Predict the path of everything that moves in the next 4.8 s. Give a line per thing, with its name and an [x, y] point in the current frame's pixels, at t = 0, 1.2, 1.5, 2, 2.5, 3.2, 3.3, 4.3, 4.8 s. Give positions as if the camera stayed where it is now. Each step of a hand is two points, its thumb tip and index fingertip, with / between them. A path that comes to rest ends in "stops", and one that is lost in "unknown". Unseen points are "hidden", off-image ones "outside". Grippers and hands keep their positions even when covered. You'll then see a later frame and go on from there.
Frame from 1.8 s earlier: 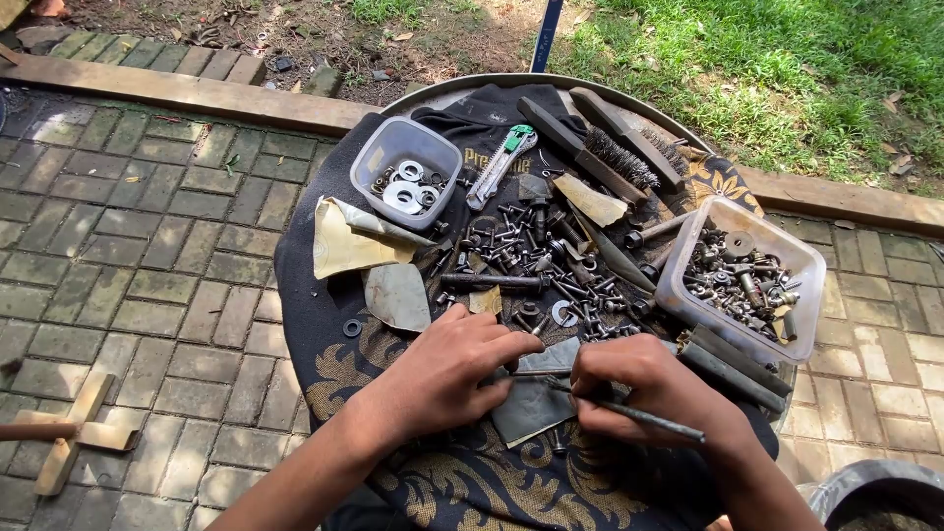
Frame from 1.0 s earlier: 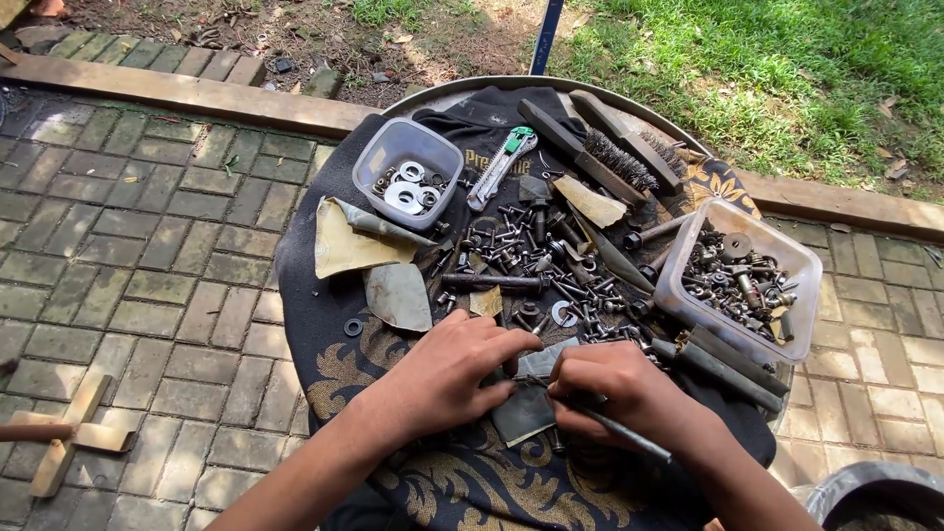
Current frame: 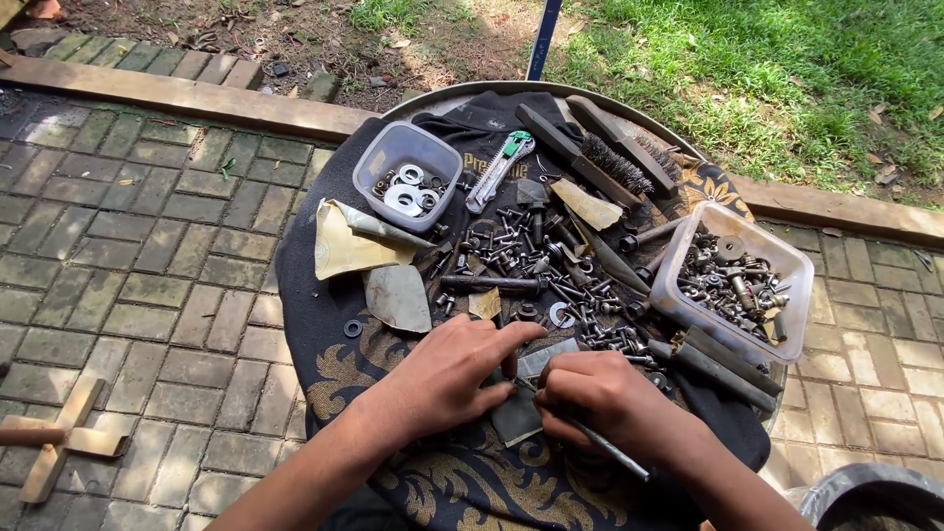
thin metal scraping tool: [584, 428] [593, 432] [591, 434] [595, 429] [594, 434] [603, 427] [598, 429] [608, 427] [616, 422]
left hand: [504, 390]/[540, 333] [507, 388]/[542, 339] [508, 388]/[544, 338] [506, 389]/[542, 338] [512, 390]/[543, 350] [502, 389]/[540, 356] [503, 387]/[539, 359] [504, 387]/[542, 352] [504, 387]/[543, 351]
right hand: [542, 415]/[560, 410] [546, 416]/[566, 405] [547, 421]/[567, 413] [548, 410]/[565, 402] [550, 414]/[579, 410] [558, 407]/[580, 401] [557, 412]/[578, 402] [568, 410]/[585, 402] [572, 395]/[589, 390]

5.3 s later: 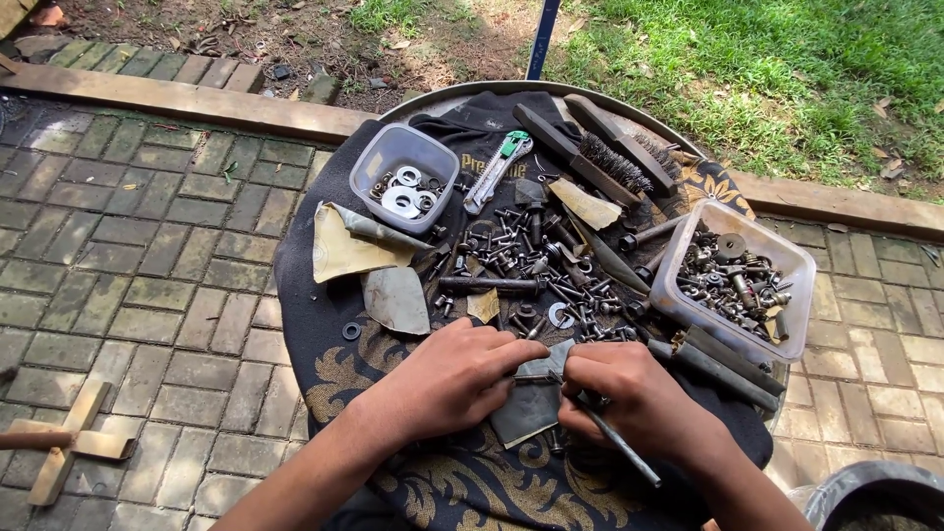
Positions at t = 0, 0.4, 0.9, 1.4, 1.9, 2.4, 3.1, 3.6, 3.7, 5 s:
thin metal scraping tool: [605, 428] [604, 423] [607, 423] [610, 416] [611, 413] [606, 417] [606, 403] [608, 405] [606, 410] [601, 420]
long thin metal bolt: [535, 379] [532, 380] [532, 379] [534, 369] [535, 368] [537, 366] [531, 359] [527, 372] [528, 371] [537, 382]
right hand: [564, 410]/[580, 399] [562, 406]/[576, 396] [564, 402]/[574, 394] [566, 392]/[571, 386] [553, 400]/[558, 390] [565, 403]/[582, 402] [566, 386]/[589, 387] [572, 385]/[589, 385] [567, 389]/[586, 390] [566, 408]/[583, 402]

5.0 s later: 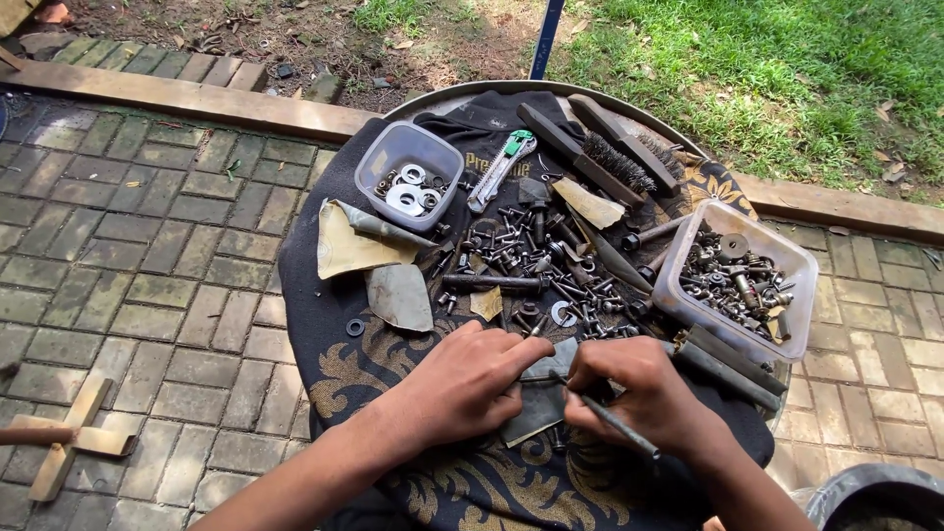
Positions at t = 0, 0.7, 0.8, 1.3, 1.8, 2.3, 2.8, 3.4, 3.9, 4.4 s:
thin metal scraping tool: [603, 414] [597, 423] [603, 423] [611, 410] [615, 404] [606, 408] [611, 398] stops
left hand: [507, 391]/[545, 343] [508, 385]/[541, 348] [504, 385]/[537, 354] [514, 388]/[508, 373] [513, 385]/[503, 372] [508, 380]/[501, 373] [508, 374]/[500, 371] [507, 372]/[499, 369] [505, 370]/[500, 369] [505, 361]/[506, 357]

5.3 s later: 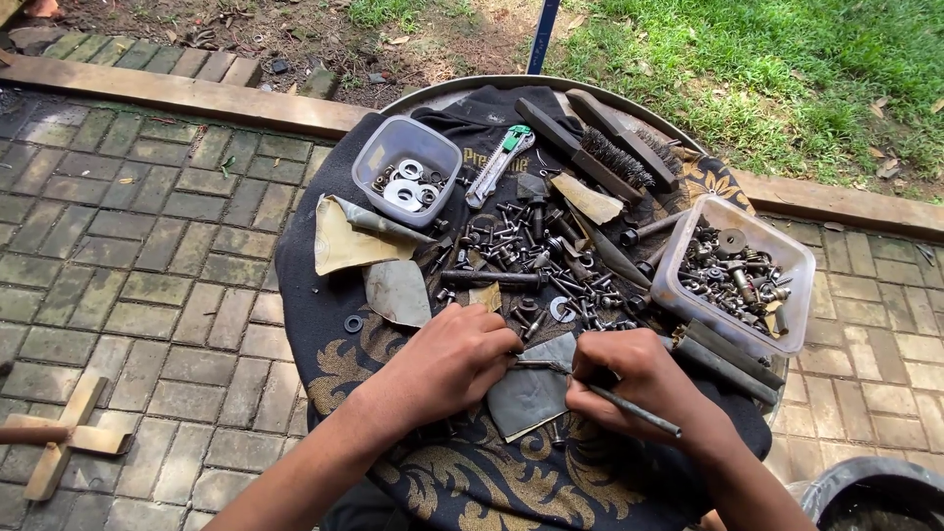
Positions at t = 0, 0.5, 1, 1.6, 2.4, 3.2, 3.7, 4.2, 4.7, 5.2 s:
thin metal scraping tool: [617, 400] [624, 401] [599, 422] [608, 400] [618, 405] [606, 409] [603, 417] [602, 415] [598, 410] [594, 411]
left hand: [507, 360]/[505, 353] [504, 381]/[521, 358] [512, 379]/[520, 353] [517, 380]/[524, 349] [511, 381]/[522, 354] [512, 380]/[524, 352] [511, 379]/[525, 348] [511, 377]/[531, 343] [508, 375]/[528, 343] [506, 371]/[524, 343]
right hand: [576, 393]/[593, 386] [575, 384]/[596, 383] [556, 408]/[578, 406] [570, 391]/[589, 385] [575, 390]/[595, 389] [562, 398]/[582, 394] [557, 399]/[575, 395] [560, 399]/[577, 396] [551, 395]/[567, 389] [546, 395]/[565, 389]

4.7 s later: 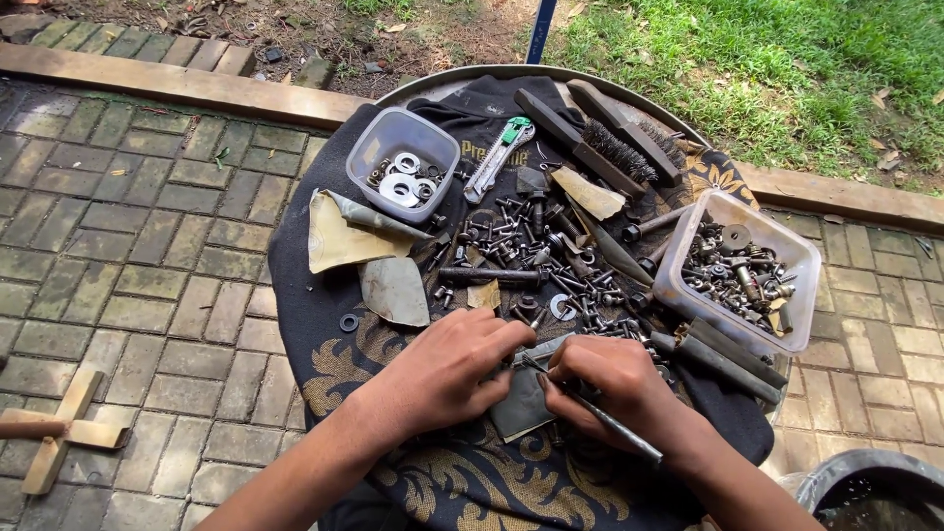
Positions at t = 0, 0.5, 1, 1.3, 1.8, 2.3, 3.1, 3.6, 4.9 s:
thin metal scraping tool: [594, 409] [590, 409] [588, 410] [620, 394] [704, 429] [740, 431] [768, 398] [775, 401] [635, 427]
long thin metal bolt: [533, 358] [531, 356] [536, 352] [529, 338] hidden hidden hidden hidden hidden
left hand: [503, 373]/[524, 341] [502, 368]/[520, 340] [503, 363]/[523, 338] [493, 342]/[512, 323] [567, 320]/[558, 314] [698, 260]/[700, 272] [679, 284]/[682, 282] [677, 293]/[697, 291] [503, 408]/[505, 391]
right hand: [547, 393]/[563, 387] [542, 393]/[561, 387] [546, 394]/[570, 391] [573, 371]/[592, 371] [647, 393]/[653, 381] [693, 388]/[672, 384] [732, 339]/[747, 328] [738, 342]/[747, 333] [581, 413]/[596, 409]

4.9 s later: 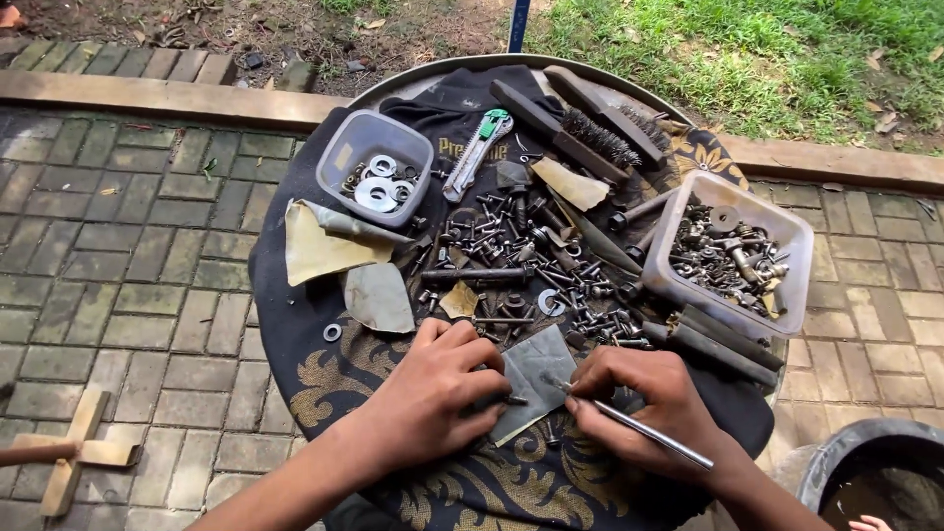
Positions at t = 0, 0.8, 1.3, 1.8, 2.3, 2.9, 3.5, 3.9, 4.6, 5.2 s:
thin metal scraping tool: [630, 422] [582, 461] [597, 434] [587, 431] [590, 424] [589, 422] [582, 413] [589, 404] [588, 428] [590, 423]
right hand: [575, 411]/[589, 406] [542, 436]/[556, 436] [549, 428]/[568, 428] [545, 427]/[563, 422] [546, 432]/[568, 429] [545, 426]/[566, 420] [542, 421]/[559, 416] [546, 411]/[559, 409] [545, 433]/[565, 425] [546, 428]/[563, 422]

